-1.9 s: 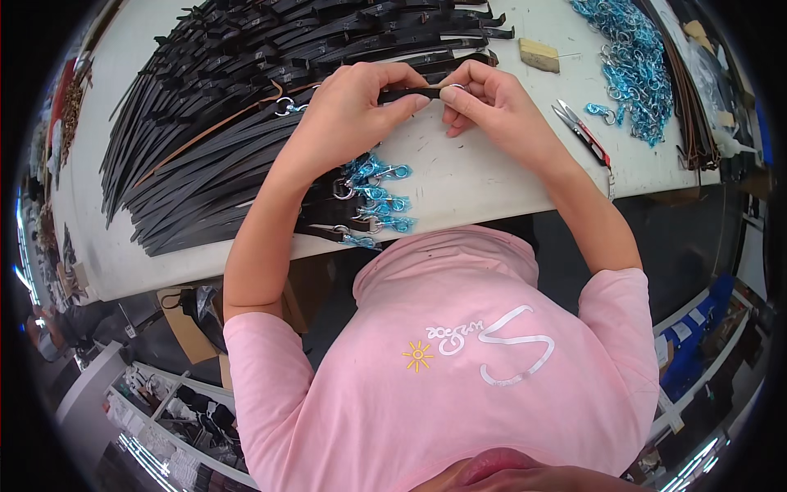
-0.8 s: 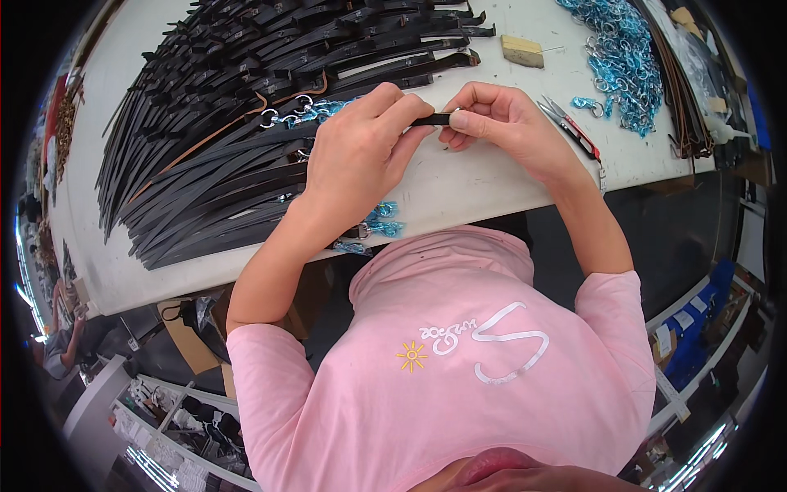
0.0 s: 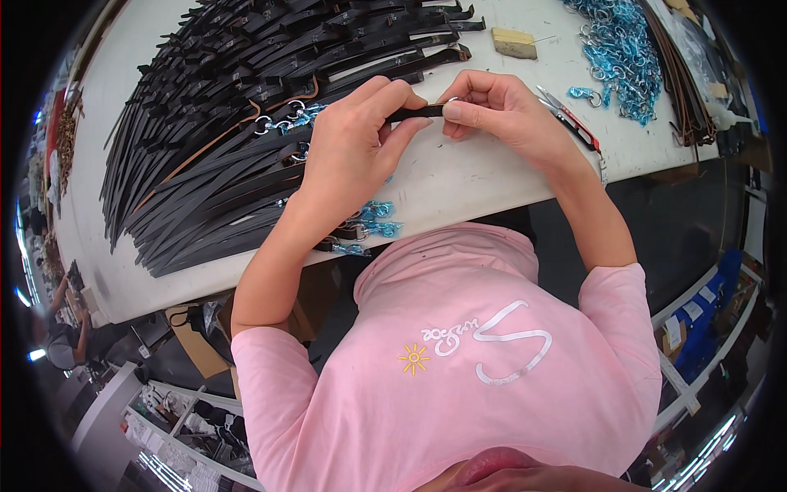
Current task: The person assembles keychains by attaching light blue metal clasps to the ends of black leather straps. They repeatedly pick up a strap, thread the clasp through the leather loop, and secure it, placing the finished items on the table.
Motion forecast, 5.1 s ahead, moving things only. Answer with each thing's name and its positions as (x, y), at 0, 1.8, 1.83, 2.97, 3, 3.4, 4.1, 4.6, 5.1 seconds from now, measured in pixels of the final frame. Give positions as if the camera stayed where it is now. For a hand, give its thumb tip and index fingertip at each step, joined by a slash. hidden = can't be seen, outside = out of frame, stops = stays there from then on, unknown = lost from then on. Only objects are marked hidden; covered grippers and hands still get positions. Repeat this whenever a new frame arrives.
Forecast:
black leather strap: (290, 138) (282, 140) (281, 139) (276, 143) (275, 144) (279, 142) (269, 146) stops
light blue metal clasp with ring: (454, 102) (448, 93) (447, 92) (457, 109) (458, 111) (464, 116) hidden hidden hidden
left hand: (422, 124)/(413, 109) (413, 116)/(405, 97) (413, 117)/(405, 98) (406, 112)/(398, 97) (405, 112)/(397, 96) (407, 114)/(402, 98) (415, 100)/(416, 107) (413, 100)/(416, 108) (412, 106)/(414, 110)
right hand: (445, 110)/(440, 113) (439, 98)/(436, 104) (437, 99)/(435, 106) (425, 77)/(430, 108) (427, 75)/(430, 105) (426, 94)/(437, 108) (423, 97)/(436, 109) stops

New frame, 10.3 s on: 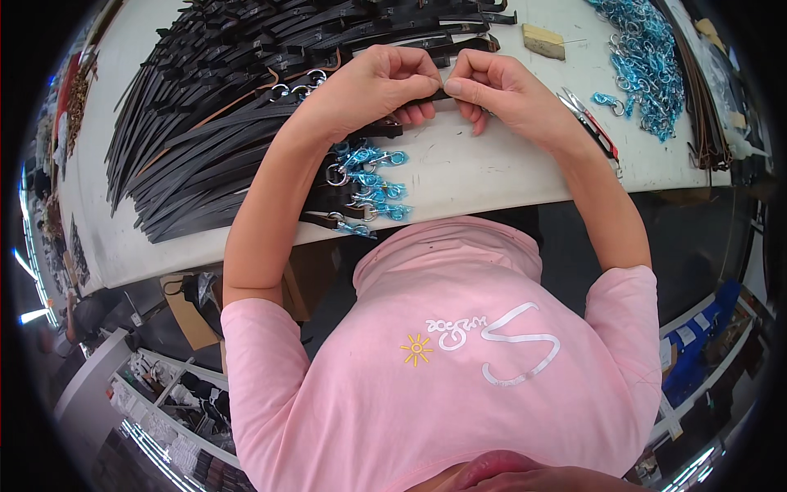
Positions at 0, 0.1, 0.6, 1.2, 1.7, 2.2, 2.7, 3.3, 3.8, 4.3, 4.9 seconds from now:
black leather strap: (278, 112) (274, 111) (275, 115) (284, 112) (287, 113) (279, 116) (282, 115) (276, 117) (210, 91) (219, 149) (219, 146)
light blue metal clasp with ring: (484, 112) (485, 111) (486, 107) (479, 113) (466, 92) (454, 74) (455, 74) (467, 110) (368, 9) (316, 101) (316, 99)
left hand: (439, 84)/(437, 95) (438, 85)/(437, 94) (436, 96)/(432, 92) (419, 108)/(418, 91) (412, 107)/(408, 87) (405, 97)/(400, 81) (406, 98)/(402, 82) (409, 111)/(406, 94) (163, 106)/(155, 133) (207, 146)/(200, 163) (177, 142)/(177, 143)
right hand: (446, 86)/(459, 100) (447, 85)/(460, 99) (447, 80)/(457, 94) (434, 90)/(449, 108) (433, 96)/(436, 101) (452, 79)/(437, 78) (452, 80)/(437, 78) (436, 89)/(441, 108) (337, 40)/(342, 44) (339, 92)/(335, 88) (376, 77)/(367, 67)

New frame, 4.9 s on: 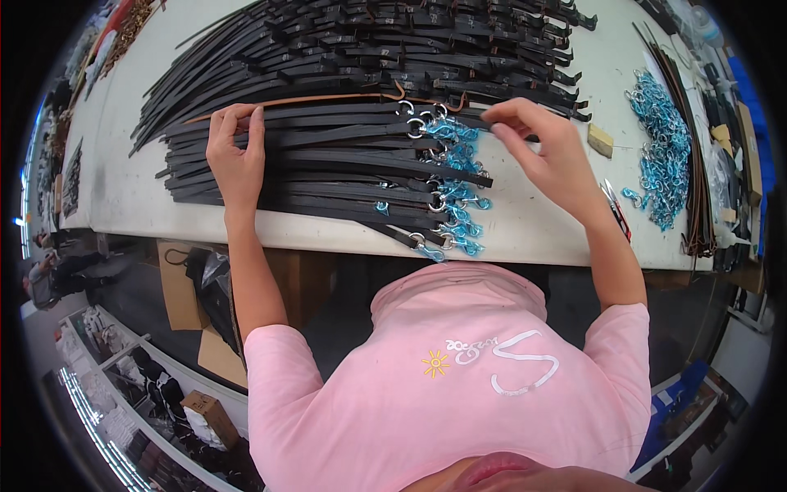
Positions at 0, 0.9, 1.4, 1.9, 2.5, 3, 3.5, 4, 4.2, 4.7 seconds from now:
black leather strap: hidden outside outside hidden (307, 95) (457, 121) (457, 121) (370, 134) (373, 130) (362, 129)
light blue metal clasp with ring: hidden hidden hidden (628, 98) (666, 116) (518, 128) (508, 129) (513, 145) (516, 153) (512, 132)
left hand: (260, 108)/(258, 109) (550, 21)/(556, 16) unknown
right hand: (494, 132)/(487, 121) (663, 165)/(662, 148) (649, 127)/(644, 116) (635, 115)/(635, 101) (663, 113)/(667, 108) (534, 131)/(513, 121) (528, 129)/(505, 116) (523, 137)/(514, 156) (523, 141)/(516, 150) (523, 140)/(516, 128)

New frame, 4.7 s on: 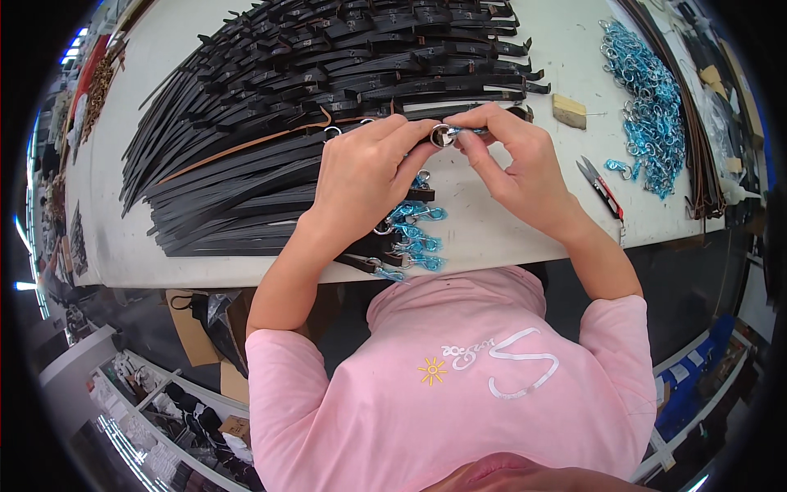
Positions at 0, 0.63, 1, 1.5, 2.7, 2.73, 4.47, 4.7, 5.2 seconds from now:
black leather strap: (293, 170) (319, 166) (323, 163) (312, 168) (305, 161) (305, 161) (309, 164) stops
light blue metal clasp with ring: (450, 133) (486, 162) (486, 175) (476, 150) (462, 158) (461, 159) (453, 141) (453, 139) (494, 148)
left hand: (425, 151)/(434, 125) (466, 174)/(486, 144) (464, 184)/(480, 157) (457, 167)/(459, 136) (444, 166)/(444, 145) (444, 165)/(443, 144) (440, 160)/(437, 140) (441, 160)/(435, 140) (446, 165)/(444, 146)
right hand: (464, 139)/(455, 127) (499, 152)/(487, 153) (503, 157)/(490, 165) (508, 139)/(475, 140) (469, 152)/(465, 159) (469, 152)/(464, 159) (458, 149)/(456, 150) (457, 149)/(456, 152) (458, 155)/(462, 161)

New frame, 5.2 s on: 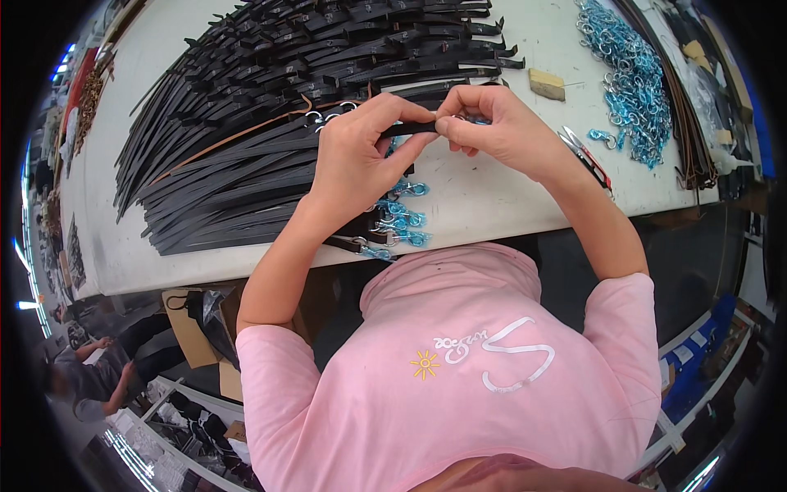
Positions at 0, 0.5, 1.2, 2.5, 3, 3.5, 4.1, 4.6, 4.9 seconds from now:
black leather strap: (295, 145) (297, 147) (340, 148) (306, 139) stops
light blue metal clasp with ring: (472, 119) (466, 127) (502, 139) (498, 134) (499, 134) (502, 135) stops
left hand: (426, 139)/(423, 120) (426, 144)/(427, 132) (466, 152)/(466, 139) (455, 140)/(461, 148) (453, 142)/(459, 145) (455, 144)/(458, 147) (455, 142)/(458, 146) (455, 143)/(461, 145) (460, 142)/(464, 152)
right hand: (436, 127)/(442, 136) (458, 137)/(443, 133) (490, 148)/(480, 147) (485, 141)/(480, 143) (485, 142)/(480, 144) (489, 146)/(484, 148) stops

